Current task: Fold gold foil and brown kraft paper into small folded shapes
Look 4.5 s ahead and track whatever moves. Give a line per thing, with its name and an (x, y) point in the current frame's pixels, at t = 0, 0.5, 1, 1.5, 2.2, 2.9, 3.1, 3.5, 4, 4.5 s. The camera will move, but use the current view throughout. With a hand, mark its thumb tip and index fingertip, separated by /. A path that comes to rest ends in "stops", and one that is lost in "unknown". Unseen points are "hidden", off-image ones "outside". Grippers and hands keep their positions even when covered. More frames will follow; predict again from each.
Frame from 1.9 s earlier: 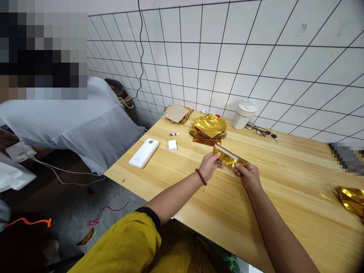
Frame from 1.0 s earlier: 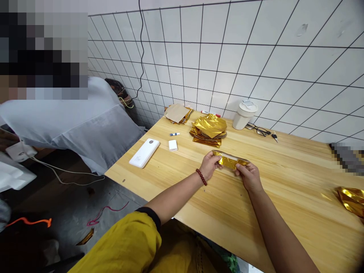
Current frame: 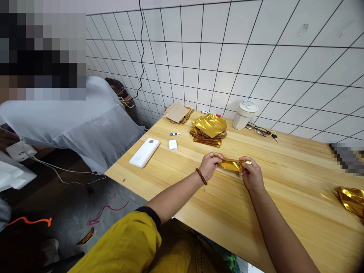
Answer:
folded gold foil piece: (230, 165) (229, 162) (229, 154) (231, 155) (229, 159) stops
left hand: (222, 161)/(221, 159) (219, 159)/(218, 156) (219, 152)/(216, 151) (227, 161)/(225, 150) (222, 153)/(220, 151) (225, 154)/(223, 157) (226, 156)/(223, 158) (225, 156)/(221, 149) (222, 152)/(221, 151) (222, 159)/(223, 150)
right hand: (241, 163)/(240, 160) (242, 164)/(242, 162) (239, 161)/(240, 161) (243, 160)/(246, 156) (241, 159)/(239, 160) (239, 160)/(238, 162) (237, 161)/(236, 157) (236, 161)/(235, 159) (234, 163)/(232, 160) (234, 162)/(231, 158)

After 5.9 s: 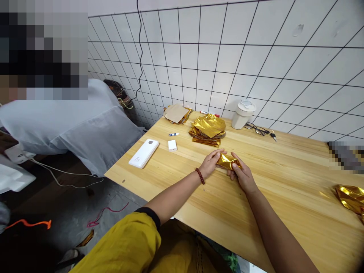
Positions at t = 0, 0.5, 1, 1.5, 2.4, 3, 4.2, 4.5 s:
folded gold foil piece: (227, 161) (227, 162) (227, 161) (229, 160) (225, 176) (227, 173) (228, 160) (229, 160)
left hand: (221, 153)/(224, 150) (221, 153)/(225, 150) (219, 150)/(220, 147) (224, 155)/(225, 150) (228, 158)/(231, 160) (229, 162)/(226, 150) (223, 154)/(225, 151) (225, 156)/(225, 150)
right hand: (233, 164)/(231, 153) (236, 163)/(231, 153) (234, 163)/(232, 153) (238, 160)/(235, 152) (235, 163)/(230, 157) (232, 163)/(233, 164) (237, 160)/(229, 158) (238, 159)/(230, 157)

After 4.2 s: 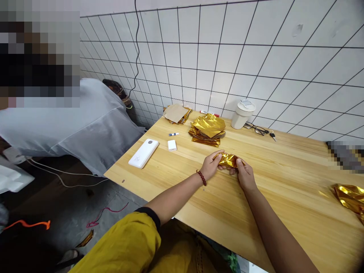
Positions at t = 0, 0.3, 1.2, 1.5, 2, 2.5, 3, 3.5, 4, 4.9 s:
left hand: (223, 154)/(225, 151) (225, 156)/(225, 149) (225, 159)/(219, 145) (224, 156)/(223, 150) (224, 155)/(221, 155) (228, 160)/(223, 155) (226, 158)/(221, 147) (220, 152)/(222, 154) (222, 154)/(216, 143) (220, 153)/(222, 150)
right hand: (237, 160)/(229, 158) (238, 159)/(230, 157) (235, 161)/(237, 151) (236, 160)/(239, 150) (233, 162)/(237, 152) (233, 162)/(235, 153) (237, 159)/(237, 153) (238, 159)/(234, 154) stops

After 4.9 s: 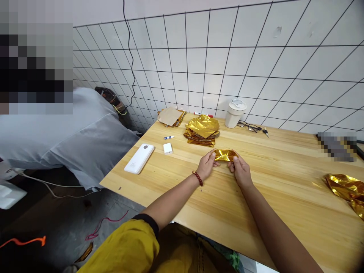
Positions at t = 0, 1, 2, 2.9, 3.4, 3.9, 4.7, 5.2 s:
folded gold foil piece: (225, 155) (224, 156) (224, 157) (223, 157) (226, 155) (225, 160) (228, 155) (280, 170)
left hand: (216, 152)/(217, 149) (217, 153)/(217, 146) (217, 153)/(219, 149) (216, 152)/(217, 148) (216, 152)/(214, 146) (218, 155)/(221, 154) (207, 148)/(212, 147) (209, 149)/(212, 148)

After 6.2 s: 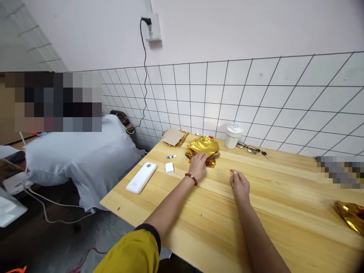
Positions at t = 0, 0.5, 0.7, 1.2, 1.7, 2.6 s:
gold foil sheet with brown kraft back: (203, 146) (206, 156) (213, 174) (220, 186) (218, 197) (216, 176)
left hand: (207, 165)/(211, 158) (199, 154)/(201, 153) (199, 162)/(199, 162) (205, 183)/(202, 179) (210, 187)/(206, 185) (205, 179)/(204, 165)
right hand: (234, 172)/(229, 172) (233, 171)/(229, 170) (239, 171)/(228, 168) (231, 177)/(232, 175) (228, 178)/(230, 177) (225, 186)/(227, 178)

